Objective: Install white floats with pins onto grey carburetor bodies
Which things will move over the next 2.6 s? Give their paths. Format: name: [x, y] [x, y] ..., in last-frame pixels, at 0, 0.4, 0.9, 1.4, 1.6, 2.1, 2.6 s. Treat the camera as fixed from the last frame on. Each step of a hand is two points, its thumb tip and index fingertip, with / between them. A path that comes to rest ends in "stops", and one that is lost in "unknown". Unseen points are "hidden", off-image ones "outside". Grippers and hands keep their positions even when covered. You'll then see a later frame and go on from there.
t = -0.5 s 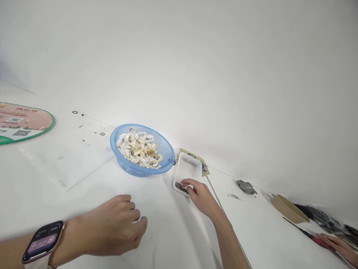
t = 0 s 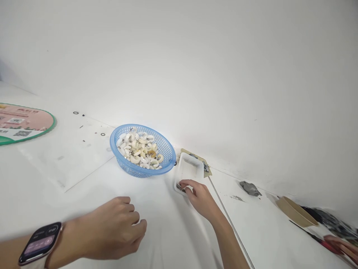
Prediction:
right hand: [187, 188]/[179, 185] [190, 188]/[180, 183] [190, 187]/[182, 182] [201, 180]/[203, 186] [203, 178]/[204, 186] [203, 177]/[203, 178] [198, 188]/[186, 183]

